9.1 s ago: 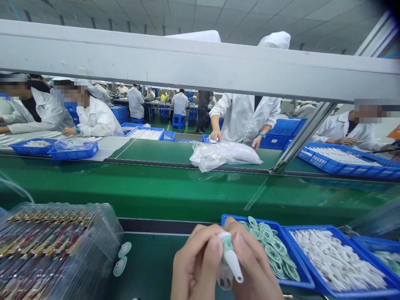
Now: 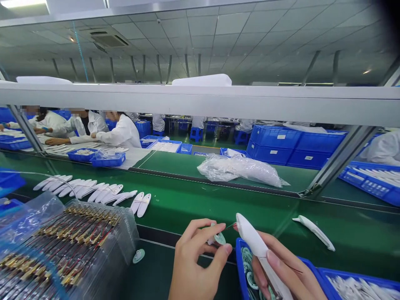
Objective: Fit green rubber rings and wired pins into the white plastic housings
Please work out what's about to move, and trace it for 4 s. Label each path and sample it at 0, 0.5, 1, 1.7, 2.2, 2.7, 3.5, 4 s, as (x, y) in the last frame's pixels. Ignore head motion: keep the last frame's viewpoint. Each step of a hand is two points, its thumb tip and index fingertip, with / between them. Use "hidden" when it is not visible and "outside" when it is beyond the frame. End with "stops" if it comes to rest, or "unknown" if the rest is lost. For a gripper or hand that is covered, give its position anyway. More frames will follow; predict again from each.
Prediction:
white plastic housing with wire: hidden hidden hidden (257, 269) (259, 277) (267, 282) (244, 277) (244, 265)
green ring with fitted white nozzle: (218, 237) (218, 237) (216, 234) (232, 245) (231, 252) (239, 259) (227, 244) (226, 242)
left hand: (228, 240)/(227, 227) (228, 241)/(229, 228) (224, 241)/(229, 227) (239, 254)/(234, 231) (247, 266)/(236, 249) (243, 270)/(248, 251) (222, 232)/(228, 229) (231, 249)/(231, 231)

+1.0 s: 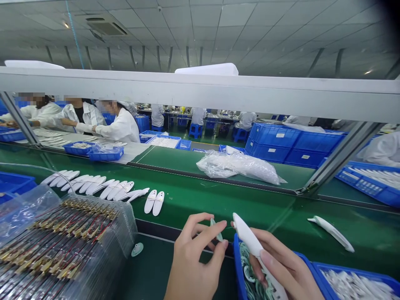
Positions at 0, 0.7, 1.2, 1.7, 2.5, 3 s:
white plastic housing with wire: hidden (256, 263) (258, 269) (262, 271) (249, 269) (247, 256)
green ring with fitted white nozzle: (216, 230) (233, 241) (233, 248) (240, 254) (229, 240) (227, 238)
left hand: (225, 237)/(230, 223) (241, 250)/(235, 227) (248, 263)/(238, 245) (244, 266)/(250, 247) (224, 228)/(229, 225) (231, 245)/(232, 227)

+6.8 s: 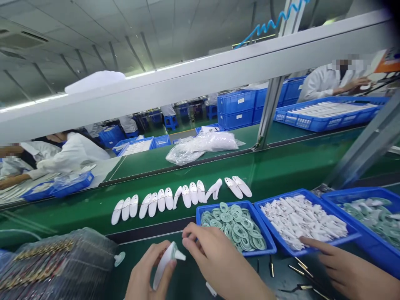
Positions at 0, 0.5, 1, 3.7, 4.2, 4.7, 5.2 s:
white plastic housing with wire: (163, 267) (157, 263) (143, 245) hidden hidden (132, 250) (132, 250)
green ring with fitted white nozzle: (176, 253) (162, 259) (148, 242) hidden hidden (146, 240) (146, 240)
small white plastic nozzle: hidden hidden hidden (202, 222) (198, 217) (198, 217) (191, 214)
left hand: (172, 256)/(174, 246) (164, 256)/(165, 253) (143, 239)/(144, 233) unknown
right hand: (184, 235)/(178, 247) (174, 272)/(169, 259) outside (193, 226)/(188, 210) (188, 215)/(187, 205) (198, 214)/(195, 216) (190, 213)/(189, 215)

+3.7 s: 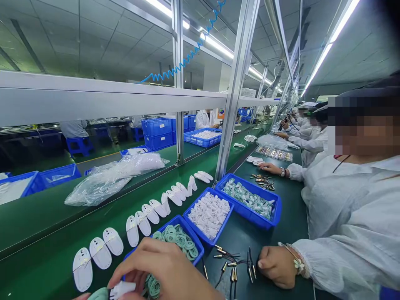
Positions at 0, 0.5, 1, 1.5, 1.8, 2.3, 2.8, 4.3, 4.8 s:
green rubber ring: hidden hidden (98, 293) (91, 293) outside outside outside outside outside
small white plastic nozzle: (123, 290) (117, 284) (117, 285) (106, 287) outside outside outside outside outside
right hand: outside/(97, 286) (95, 297)/(97, 277) (118, 279)/(111, 288) (103, 287)/(102, 293) outside (98, 296)/outside outside/(90, 298) outside outside

